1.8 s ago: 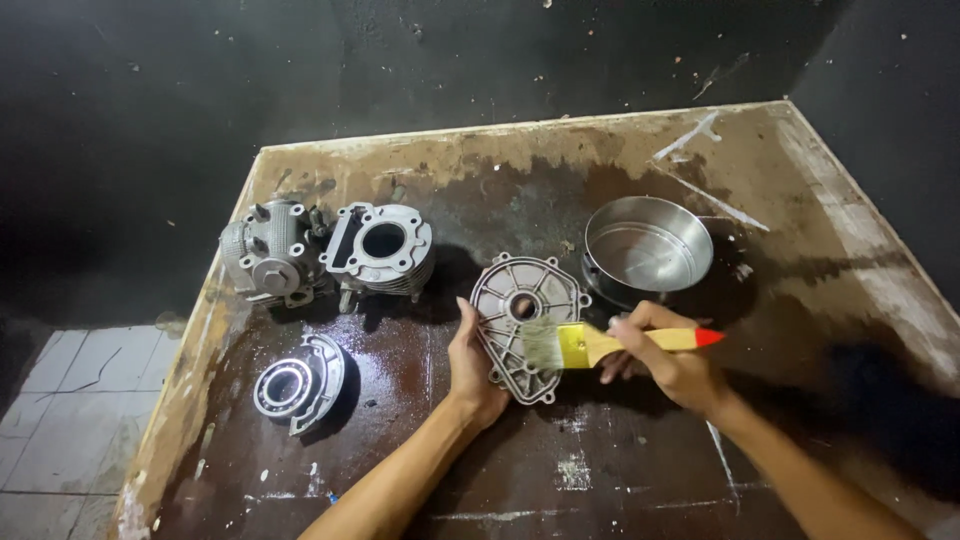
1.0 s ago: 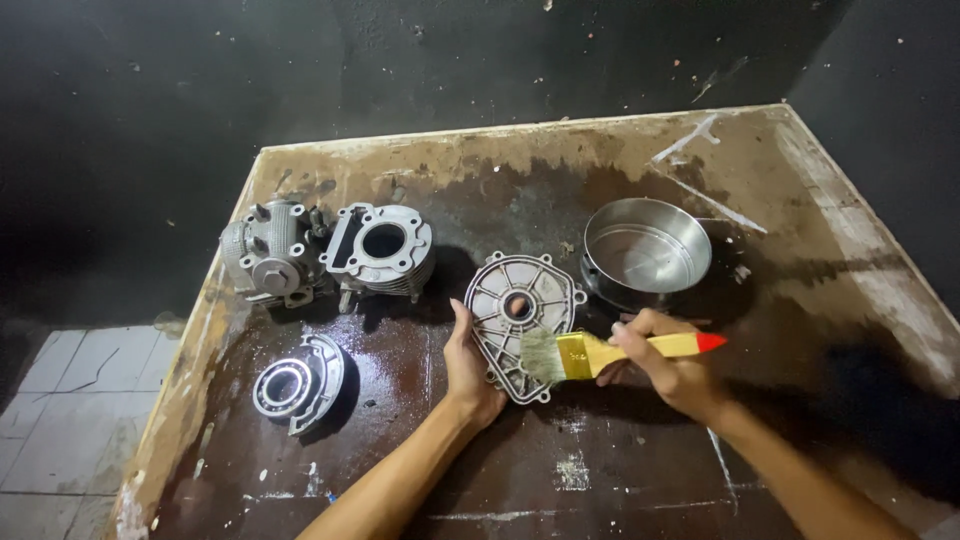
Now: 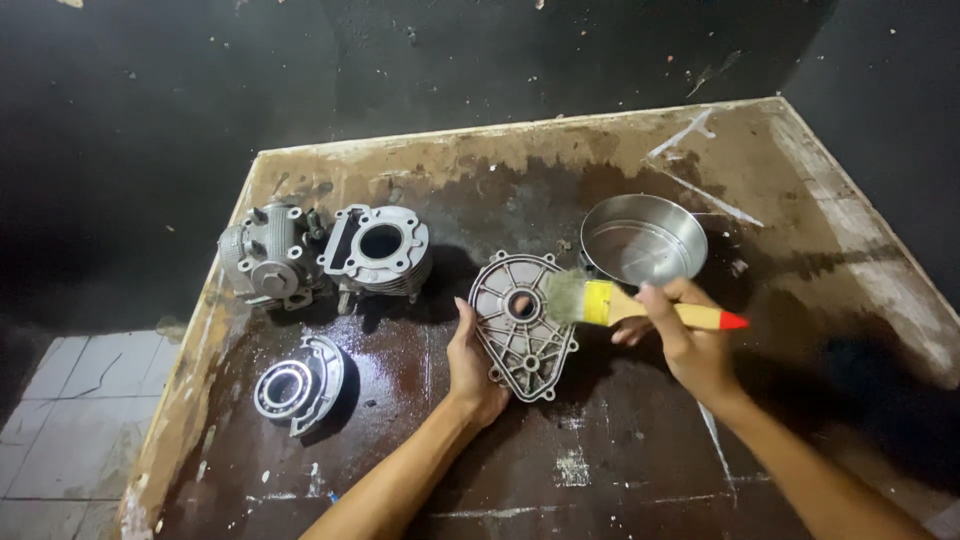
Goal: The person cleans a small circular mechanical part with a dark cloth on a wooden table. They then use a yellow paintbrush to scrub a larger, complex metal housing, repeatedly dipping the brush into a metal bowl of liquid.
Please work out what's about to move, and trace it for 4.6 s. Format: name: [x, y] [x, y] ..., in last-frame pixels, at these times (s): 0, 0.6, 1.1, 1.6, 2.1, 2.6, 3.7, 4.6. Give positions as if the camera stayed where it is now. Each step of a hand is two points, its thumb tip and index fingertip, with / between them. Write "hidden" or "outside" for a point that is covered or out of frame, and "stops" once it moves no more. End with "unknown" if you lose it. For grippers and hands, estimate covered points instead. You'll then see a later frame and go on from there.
ribbed metal housing cover: [523, 322] [526, 325] [539, 333] [551, 341] [552, 347] [551, 347] [533, 330] [511, 318]
yellow paintbrush with red tip: [641, 309] [636, 314] [640, 301] [636, 301] [619, 317] [603, 333] [612, 332] [630, 326]
left hand: [457, 300]/[516, 291] [459, 300]/[521, 292] [470, 299]/[527, 293] [481, 302]/[541, 301] [488, 303]/[549, 305] [490, 302]/[550, 302] [467, 298]/[526, 295] [444, 298]/[501, 282]
right hand: [646, 302]/[637, 313] [639, 306]/[632, 315] [635, 304]/[630, 305] [631, 308]/[628, 308] [617, 321]/[614, 315] [617, 326]/[614, 324] [626, 319]/[624, 324] [629, 319]/[624, 327]

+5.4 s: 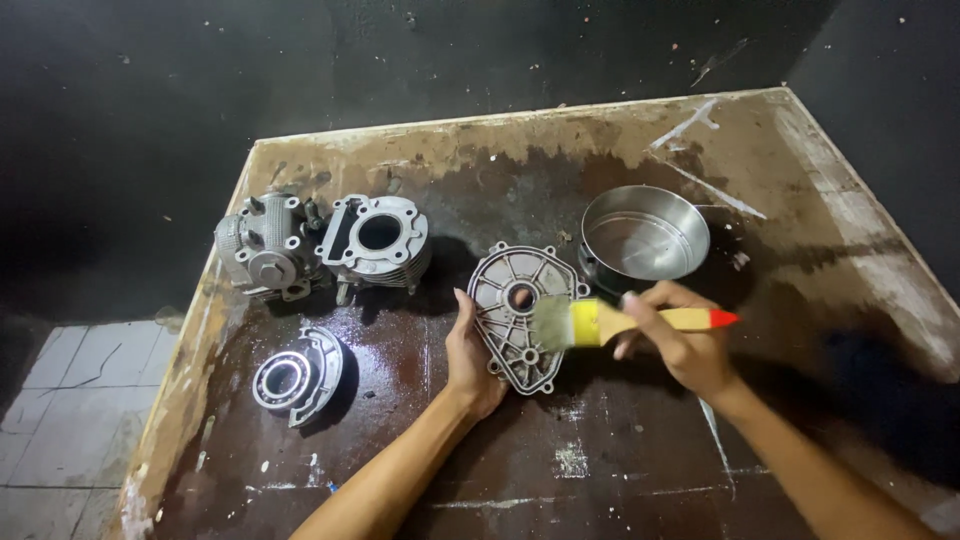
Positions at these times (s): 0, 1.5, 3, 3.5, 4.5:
yellow paintbrush with red tip: [631, 321] [649, 300] [647, 306] [657, 304] [645, 316]
right hand: [631, 310]/[629, 322] [647, 290]/[647, 306] [646, 301]/[649, 313] stops

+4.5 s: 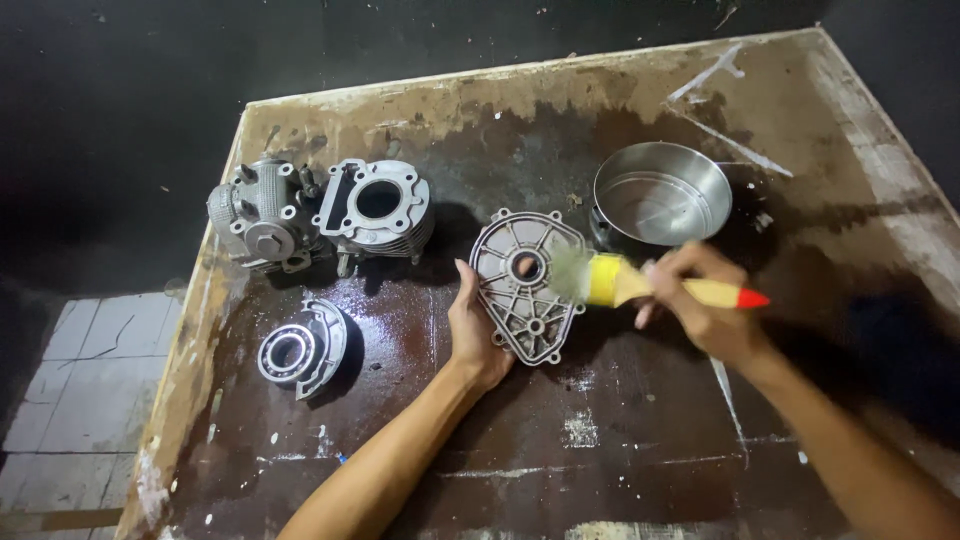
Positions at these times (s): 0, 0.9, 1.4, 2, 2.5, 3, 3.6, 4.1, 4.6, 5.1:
yellow paintbrush with red tip: [653, 285] [653, 279] [663, 276] [663, 279] [633, 310] [639, 300] [632, 308] [645, 284] [662, 277] [648, 288]
right hand: [658, 275]/[654, 283] [656, 273]/[657, 282] [658, 269]/[658, 277] [654, 273]/[653, 284] [640, 296]/[645, 302] [643, 285]/[648, 295] [639, 293]/[643, 296] [639, 284]/[643, 284] [650, 282]/[650, 284] [640, 288]/[644, 293]

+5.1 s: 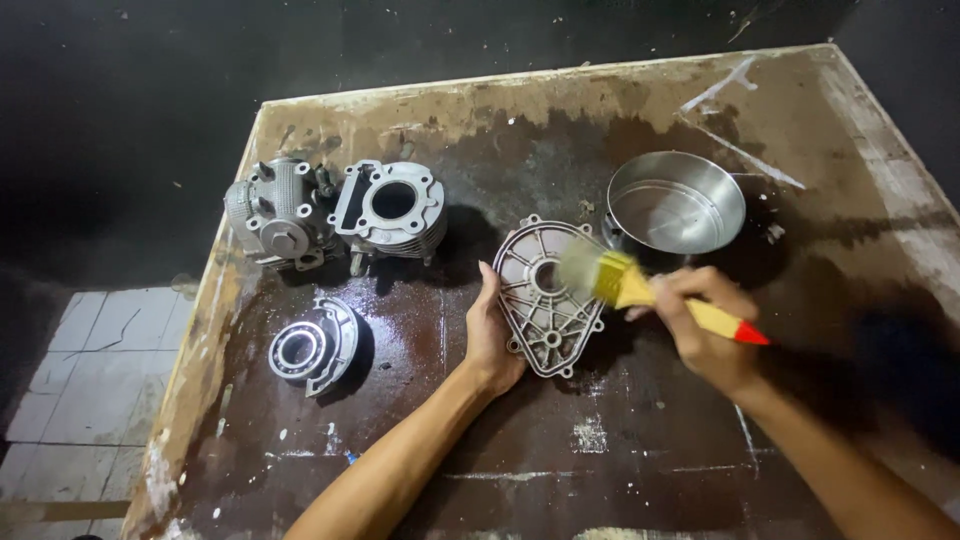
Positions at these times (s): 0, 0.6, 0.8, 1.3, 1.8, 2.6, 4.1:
ribbed metal housing cover: [549, 294] [554, 300] [555, 300] [556, 301] [728, 336] [775, 364] hidden
yellow paintbrush with red tip: [660, 297] [665, 284] [649, 305] [721, 305] [860, 358] [858, 363] [384, 309]
left hand: [482, 262]/[543, 259] [489, 261]/[550, 260] [488, 262]/[550, 262] [491, 266]/[547, 263] [668, 277]/[703, 278] [741, 349]/[718, 300] [358, 346]/[303, 316]
right hand: [652, 297]/[655, 303] [652, 289]/[657, 296] [643, 302]/[650, 308] [723, 284]/[701, 292] [826, 339]/[820, 374] [832, 358]/[855, 362] [368, 319]/[399, 306]

